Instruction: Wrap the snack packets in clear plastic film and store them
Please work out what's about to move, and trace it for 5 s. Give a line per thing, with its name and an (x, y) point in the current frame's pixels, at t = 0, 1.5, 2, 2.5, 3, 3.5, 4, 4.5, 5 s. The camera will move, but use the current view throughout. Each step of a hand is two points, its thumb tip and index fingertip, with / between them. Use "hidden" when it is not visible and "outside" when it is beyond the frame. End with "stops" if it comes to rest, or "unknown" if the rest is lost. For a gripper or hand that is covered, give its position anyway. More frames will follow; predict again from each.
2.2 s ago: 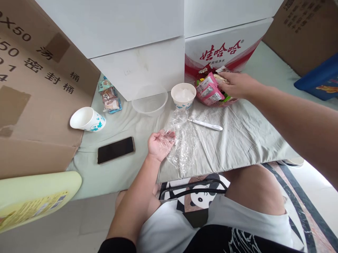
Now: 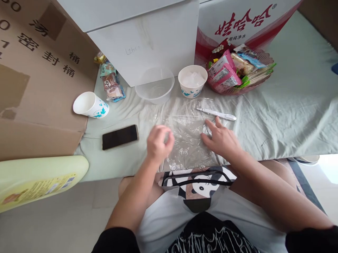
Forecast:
clear plastic film: (187, 137) (187, 122) (185, 122) (185, 126) (188, 132) (187, 132) (190, 134) (188, 131) (190, 133)
left hand: (170, 132)/(170, 132) (168, 139)/(164, 131) (148, 125)/(148, 130) (147, 120)/(147, 127) (162, 128)/(158, 122) (153, 119)/(152, 124) (179, 132)/(184, 126) (180, 131)/(177, 119) (178, 130)/(178, 121)
right hand: (202, 132)/(205, 122) (218, 118)/(221, 121) (221, 110)/(219, 116) (218, 115)/(219, 116) (216, 118)/(217, 122) (217, 115)/(220, 120) (201, 134)/(195, 124) (191, 136)/(191, 122) (198, 141)/(197, 127)

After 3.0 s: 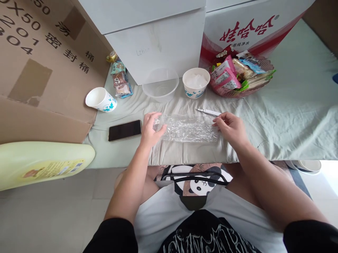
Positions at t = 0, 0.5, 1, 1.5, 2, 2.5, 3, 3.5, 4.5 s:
clear plastic film: (187, 129) (187, 129) (190, 131) (188, 129) (190, 131) (187, 134) (185, 130) (184, 127) (195, 136)
left hand: (164, 125)/(161, 118) (156, 116)/(155, 120) (180, 128)/(184, 124) (181, 129)/(179, 118) (179, 127)/(179, 119) (170, 128)/(176, 122) (203, 166)/(210, 162) (180, 132)/(176, 133) (181, 137)/(179, 129)
right hand: (214, 118)/(216, 122) (215, 116)/(219, 121) (200, 131)/(195, 122) (191, 134)/(191, 121) (197, 139)/(197, 126) (205, 138)/(199, 138) (208, 132)/(203, 130) (203, 140)/(196, 125) (209, 127)/(209, 117)

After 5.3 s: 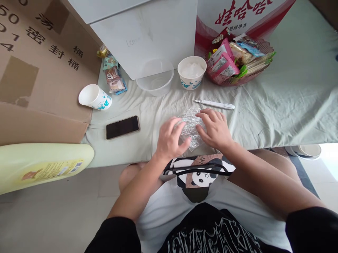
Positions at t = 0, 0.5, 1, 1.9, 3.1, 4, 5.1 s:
clear plastic film: (191, 128) (196, 133) (192, 131) (187, 116) (188, 117) (186, 117) (190, 116)
left hand: (192, 140)/(188, 125) (191, 149)/(194, 145) (177, 132)/(181, 135) (172, 125)/(177, 125) (174, 118)/(175, 113) (176, 118)/(177, 115) (178, 119)/(183, 117)
right hand: (197, 125)/(195, 116) (206, 117)/(201, 114) (204, 123)/(197, 118) (194, 126)/(192, 122) (202, 117)/(197, 112) (195, 123)/(191, 118) (204, 115)/(198, 109)

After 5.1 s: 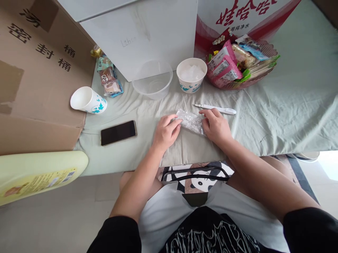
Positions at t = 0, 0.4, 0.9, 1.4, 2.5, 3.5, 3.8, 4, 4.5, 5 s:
clear plastic film: (190, 122) (187, 121) (186, 121) (189, 123) (204, 156) (189, 132) (191, 133) (189, 131) (183, 127) (194, 64)
left hand: (177, 125)/(182, 122) (180, 126)/(182, 124) (179, 127)/(182, 124) (179, 126)/(183, 118) (201, 163)/(205, 163) (185, 128)/(183, 127) (184, 127)/(183, 128) (182, 125)/(181, 126) (185, 129)/(179, 126) (190, 65)/(190, 61)
right hand: (205, 120)/(198, 113) (196, 129)/(189, 124) (192, 137)/(187, 123) (191, 140)/(183, 129) (206, 117)/(200, 114) (191, 128)/(191, 124) (197, 126)/(194, 128) (197, 123)/(192, 124) (190, 127)/(190, 118) (207, 105)/(201, 105)

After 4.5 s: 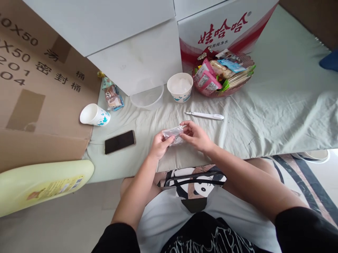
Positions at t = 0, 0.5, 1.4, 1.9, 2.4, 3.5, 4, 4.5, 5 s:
blue snack packets: (226, 67) (226, 67) (226, 67) (226, 67) (299, 73) (325, 41) (317, 12) hidden hidden
clear plastic film: (174, 134) (181, 80) hidden hidden hidden hidden hidden hidden hidden
paper bowl holding folded film: (180, 87) (180, 87) (186, 86) (185, 86) (227, 63) outside outside hidden hidden
pink basket of snacks: (223, 75) (223, 75) (227, 74) (228, 76) (286, 81) (307, 53) (302, 27) (283, 8) (274, 23)
left hand: (175, 136)/(172, 134) (177, 81)/(177, 78) (184, 99)/(182, 95) (180, 98)/(181, 98) (213, 77)/(213, 79) (231, 83)/(231, 77) (231, 84)/(233, 78) (231, 85)/(233, 79) (230, 82)/(234, 80)
right hand: (180, 135)/(180, 126) (190, 115)/(187, 115) (220, 102)/(219, 92) (220, 94)/(227, 94) (279, 105)/(286, 106) (291, 79)/(300, 77) (293, 36)/(312, 39) (263, 21)/(276, 23) (236, 110)/(231, 105)

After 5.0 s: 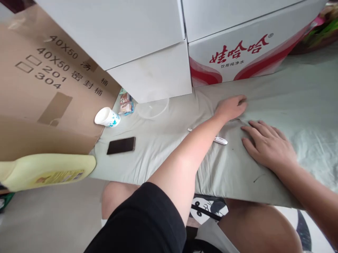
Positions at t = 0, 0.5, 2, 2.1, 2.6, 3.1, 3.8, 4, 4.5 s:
empty paper bowl with blue pattern: (107, 118) (107, 118) (165, 110) stops
clear plastic bowl: (153, 108) (153, 108) (194, 101) (190, 102) (195, 99) stops
film-wrapped pink and blue snack packet: (126, 108) (126, 108) (126, 108) (126, 108) (127, 111) (135, 123) (165, 142) (173, 146) (170, 143)
left hand: (244, 103)/(249, 101) (162, 132)/(164, 135) (137, 153)/(137, 157) (133, 151)/(131, 155) (109, 141)/(110, 146) (118, 139)/(118, 143) (152, 143)/(167, 139) (164, 147)/(175, 141) (161, 142)/(163, 133)
right hand: (245, 137)/(242, 129) (239, 140)/(239, 133) (167, 120)/(171, 114) (164, 117)/(164, 105) (125, 118)/(125, 108) (138, 134)/(135, 125) (170, 158)/(174, 137) (177, 148)/(184, 129) (172, 147)/(180, 143)

